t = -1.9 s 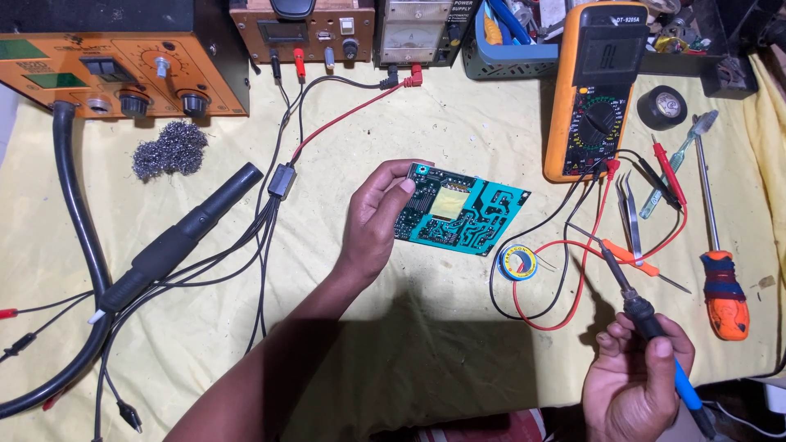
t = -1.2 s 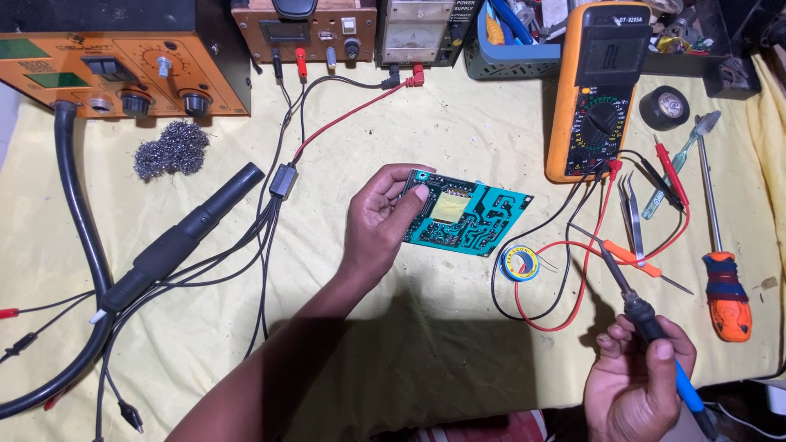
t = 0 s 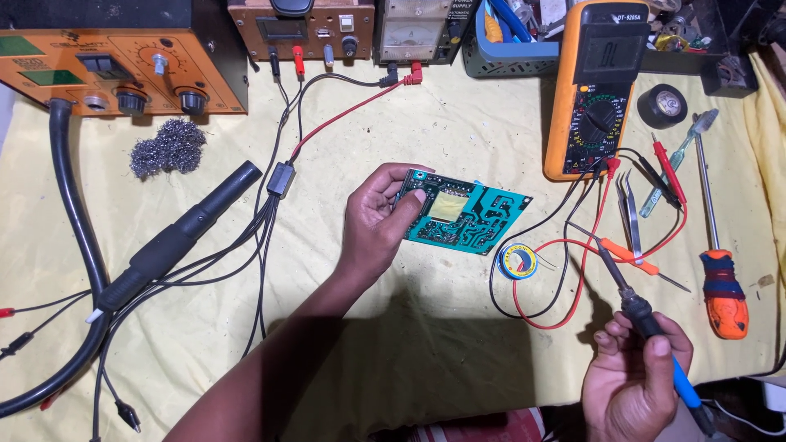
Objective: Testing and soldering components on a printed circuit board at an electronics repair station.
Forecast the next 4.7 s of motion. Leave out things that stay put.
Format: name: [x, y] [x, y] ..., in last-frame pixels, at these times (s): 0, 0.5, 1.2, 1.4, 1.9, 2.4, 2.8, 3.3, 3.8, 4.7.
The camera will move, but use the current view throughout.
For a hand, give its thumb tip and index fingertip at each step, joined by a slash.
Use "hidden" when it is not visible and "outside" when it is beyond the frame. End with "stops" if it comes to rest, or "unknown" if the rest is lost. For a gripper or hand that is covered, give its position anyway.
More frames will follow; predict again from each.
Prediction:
blue-handled soldering iron: [645, 324] [645, 323] [645, 322] [639, 322] [633, 341] [627, 338] stops
right hand: [658, 343]/[659, 323] [657, 342]/[661, 322] [658, 342]/[660, 322] [651, 341]/[655, 321] [649, 353]/[649, 346] stops

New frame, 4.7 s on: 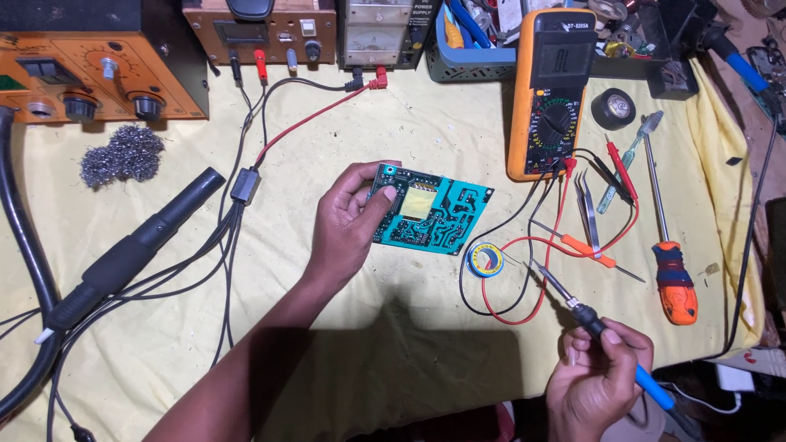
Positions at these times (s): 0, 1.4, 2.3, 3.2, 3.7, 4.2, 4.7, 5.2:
blue-handled soldering iron: [592, 324] [472, 241] [474, 237] [543, 272] [589, 311] stops
left hand: [391, 189]/[398, 170] [389, 188]/[396, 165] [389, 189]/[397, 166] [389, 188]/[396, 167] [382, 190]/[392, 168] [384, 196]/[395, 166] [388, 191]/[393, 155] [387, 189]/[395, 157]
right hand: [608, 337]/[608, 332] [473, 250]/[483, 232] [481, 244]/[483, 228] [552, 289]/[562, 272] [598, 329]/[605, 315] stops

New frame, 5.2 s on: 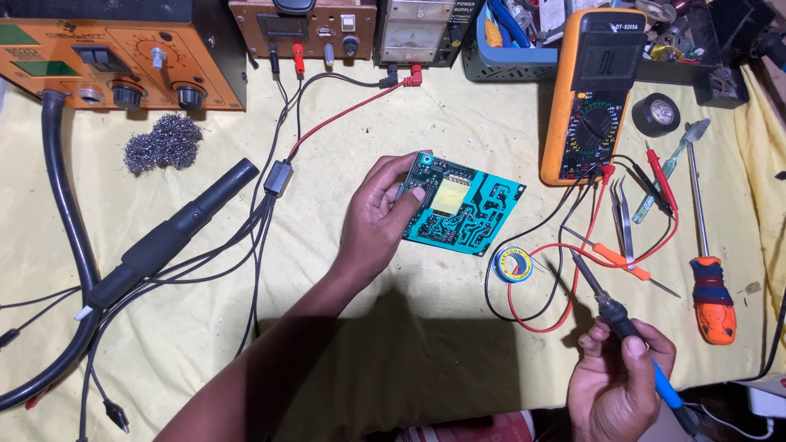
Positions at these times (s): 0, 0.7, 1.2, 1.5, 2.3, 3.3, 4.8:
left hand: [420, 188]/[429, 155] [423, 186]/[423, 149] [422, 187]/[424, 149] [424, 187]/[426, 146] [421, 189]/[425, 155] [421, 192]/[426, 162] [405, 179]/[423, 153]

